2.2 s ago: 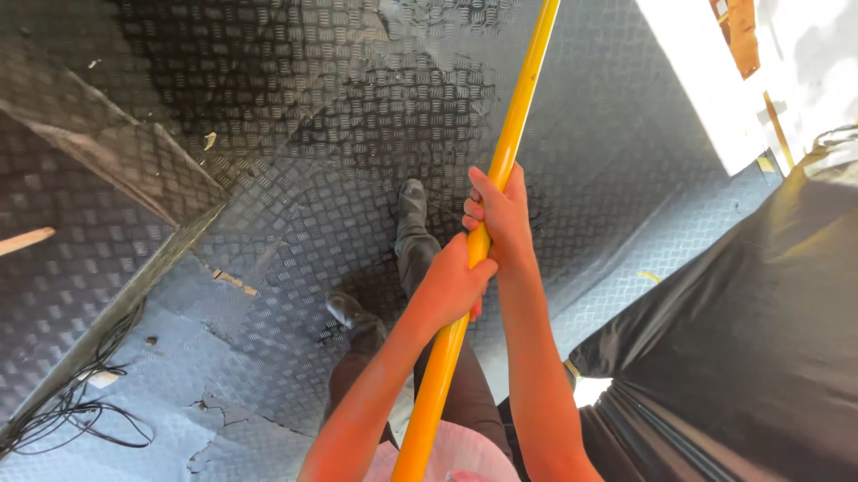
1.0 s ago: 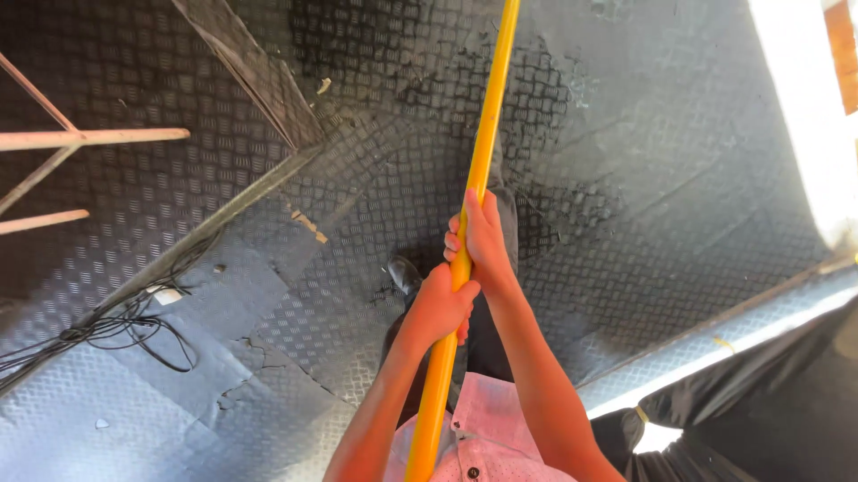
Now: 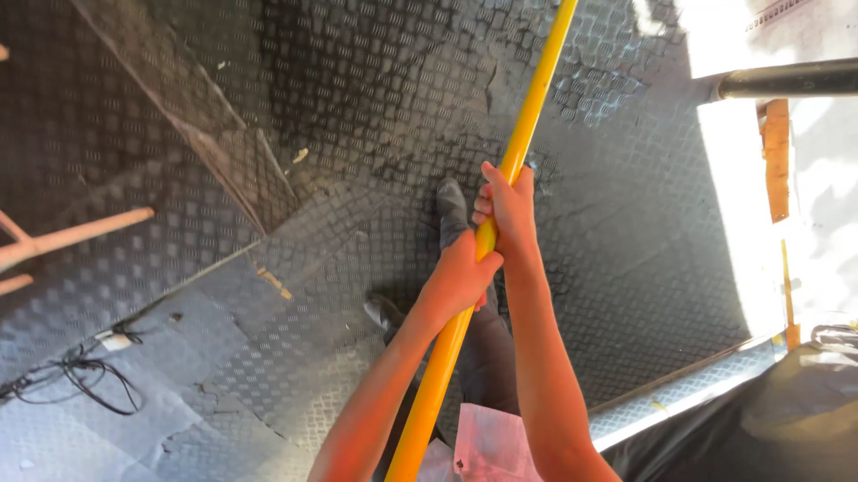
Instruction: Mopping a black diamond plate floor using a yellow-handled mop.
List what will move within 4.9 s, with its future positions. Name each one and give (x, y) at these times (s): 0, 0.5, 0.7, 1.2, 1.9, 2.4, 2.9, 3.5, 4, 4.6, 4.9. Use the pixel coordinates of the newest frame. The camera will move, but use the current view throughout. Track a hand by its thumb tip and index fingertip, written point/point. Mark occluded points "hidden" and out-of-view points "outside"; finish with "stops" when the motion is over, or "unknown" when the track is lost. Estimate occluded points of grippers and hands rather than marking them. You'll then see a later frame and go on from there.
yellow-handled string mop: (515, 157) (407, 351) (365, 381) (374, 321) outside (391, 6) (314, 267) (290, 272) (333, 54) (353, 32) (349, 179)
left hand: (498, 255)/(484, 256) (398, 464)/(389, 458) outside (387, 433)/(382, 434) (416, 91)/(405, 104) (397, 141)/(384, 160) (321, 388)/(318, 396) (316, 400)/(314, 407) (368, 187)/(364, 207) (383, 165)/(375, 173) (360, 298)/(358, 298)
right hand: (485, 166)/(503, 174) (376, 378)/(404, 349) (340, 410)/(359, 383) (352, 354)/(367, 327) outside (369, 36)/(390, 32) (289, 300)/(318, 273) (275, 310)/(294, 281) (320, 91)/(338, 69) (339, 67)/(358, 41) (333, 208)/(356, 178)

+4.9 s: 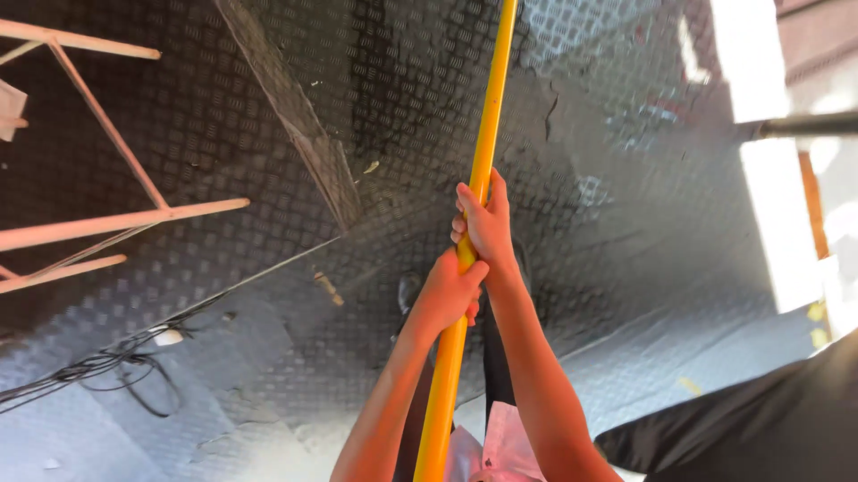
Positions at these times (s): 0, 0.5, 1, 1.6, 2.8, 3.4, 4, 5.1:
yellow-handled string mop: (483, 161) (437, 329) (421, 468) outside outside outside (615, 479) (724, 396)
left hand: (484, 264)/(477, 267) (419, 425)/(415, 422) outside outside outside outside outside (691, 457)/(679, 447)
right hand: (461, 186)/(477, 165) (410, 343)/(432, 316) (396, 477)/(415, 447) outside outside outside (583, 475)/(594, 459) (685, 382)/(698, 380)

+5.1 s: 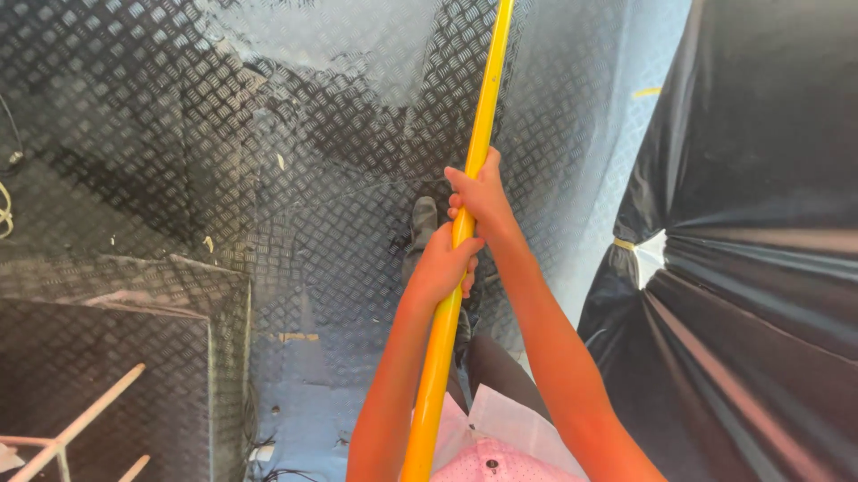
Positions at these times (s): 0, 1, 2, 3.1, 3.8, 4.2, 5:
yellow-handled string mop: (479, 147) (412, 397) (304, 191) (202, 343) (213, 455) (193, 391) (184, 197)
left hand: (480, 240)/(475, 238) outside/(430, 475) (304, 295)/(301, 296) (173, 443)/(188, 439) outside outside (170, 282)/(185, 284)
right hand: (448, 170)/(475, 148) (396, 417)/(412, 396) (293, 221)/(319, 211) (185, 355)/(220, 335) (195, 465)/(225, 436) (176, 407)/(208, 382) (161, 215)/(198, 202)

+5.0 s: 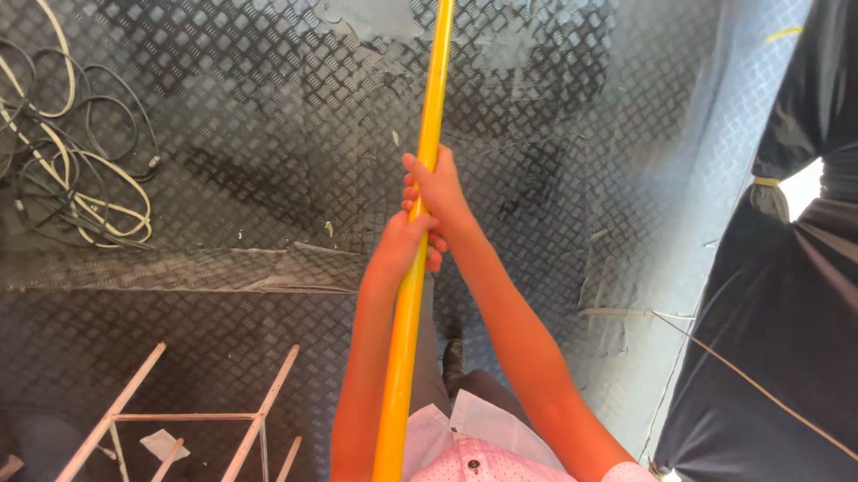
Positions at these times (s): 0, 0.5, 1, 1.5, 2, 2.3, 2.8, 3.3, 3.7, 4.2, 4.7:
yellow-handled string mop: (430, 135) (526, 271) (646, 358) (691, 265) (775, 142) outside outside (813, 154) (752, 252) (783, 192) outside
left hand: (432, 216)/(436, 221) (520, 346)/(516, 353) (637, 427)/(630, 435) (684, 333)/(669, 339) (773, 213)/(758, 221) outside/(850, 116) outside (789, 233)/(776, 234) (728, 330)/(714, 333) (768, 259)/(751, 261) outside
right hand: (405, 158)/(423, 147) (496, 284)/(508, 279) (610, 359)/(616, 357) (647, 272)/(656, 266) (726, 156)/(730, 160) (822, 51)/(822, 57) outside (773, 160)/(765, 163) (714, 262)/(708, 263) (736, 200)/(744, 200) outside

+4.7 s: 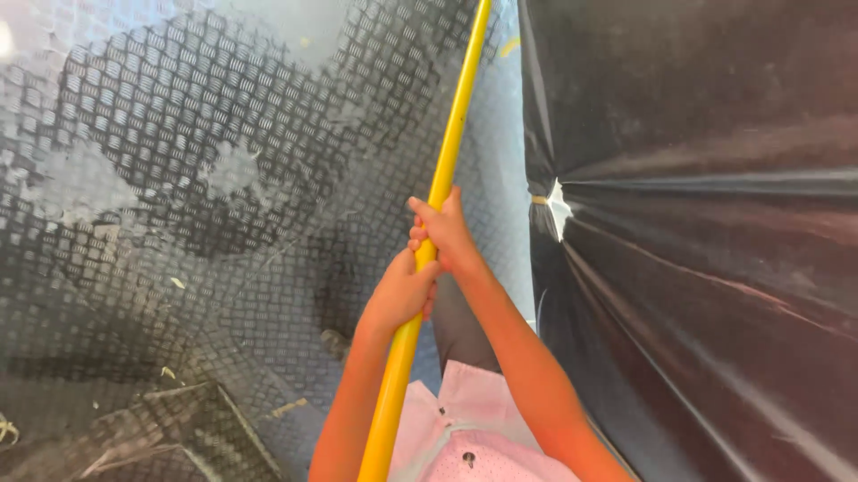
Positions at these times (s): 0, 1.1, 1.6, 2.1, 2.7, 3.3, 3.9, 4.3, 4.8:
yellow-handled string mop: (444, 174) (269, 408) (235, 399) (181, 211) (175, 168) (263, 388) (278, 353) (261, 184) (238, 180)
left hand: (441, 263)/(436, 261) outside outside (200, 309)/(211, 307) (201, 275)/(213, 274) (274, 476)/(280, 469) (288, 446)/(294, 446) (265, 287)/(276, 292) (242, 284)/(252, 290)
right hand: (410, 201)/(434, 192) (256, 433)/(288, 381) (223, 428)/(253, 379) (178, 241)/(210, 201) (168, 205)/(202, 163) (246, 409)/(276, 364) (267, 371)/(290, 337) (248, 214)/(283, 181) (223, 219)/(264, 174)

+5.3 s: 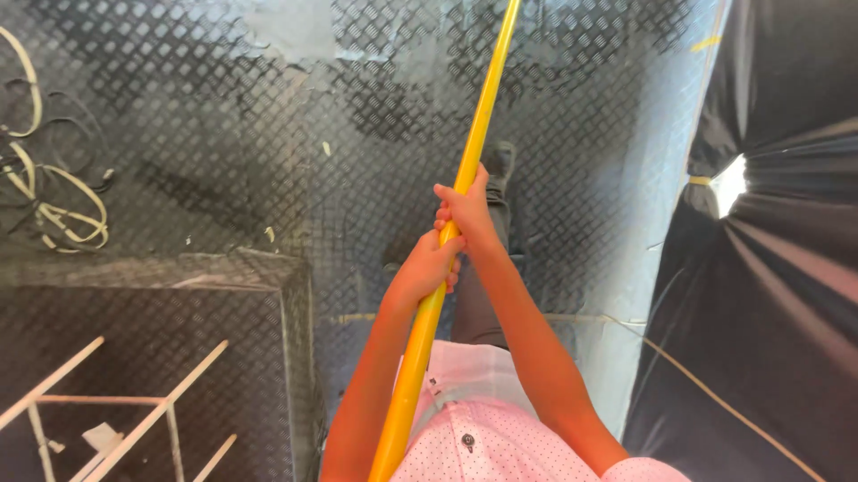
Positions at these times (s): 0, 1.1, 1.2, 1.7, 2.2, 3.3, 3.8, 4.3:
yellow-handled string mop: (471, 159) (494, 28) (498, 21) (505, 112) (495, 282) (517, 473) (513, 468) (542, 385)
left hand: (462, 238)/(459, 245) (507, 98)/(503, 111) (514, 89)/(507, 103) (514, 184)/(510, 194) (499, 348)/(498, 354) outside outside (553, 454)/(550, 456)
right hand: (436, 189)/(467, 163) (466, 66)/(489, 45) (469, 58)/(493, 37) (479, 142)/(499, 115) (470, 300)/(491, 269) outside/(515, 450) (494, 481)/(505, 453) (522, 399)/(534, 373)

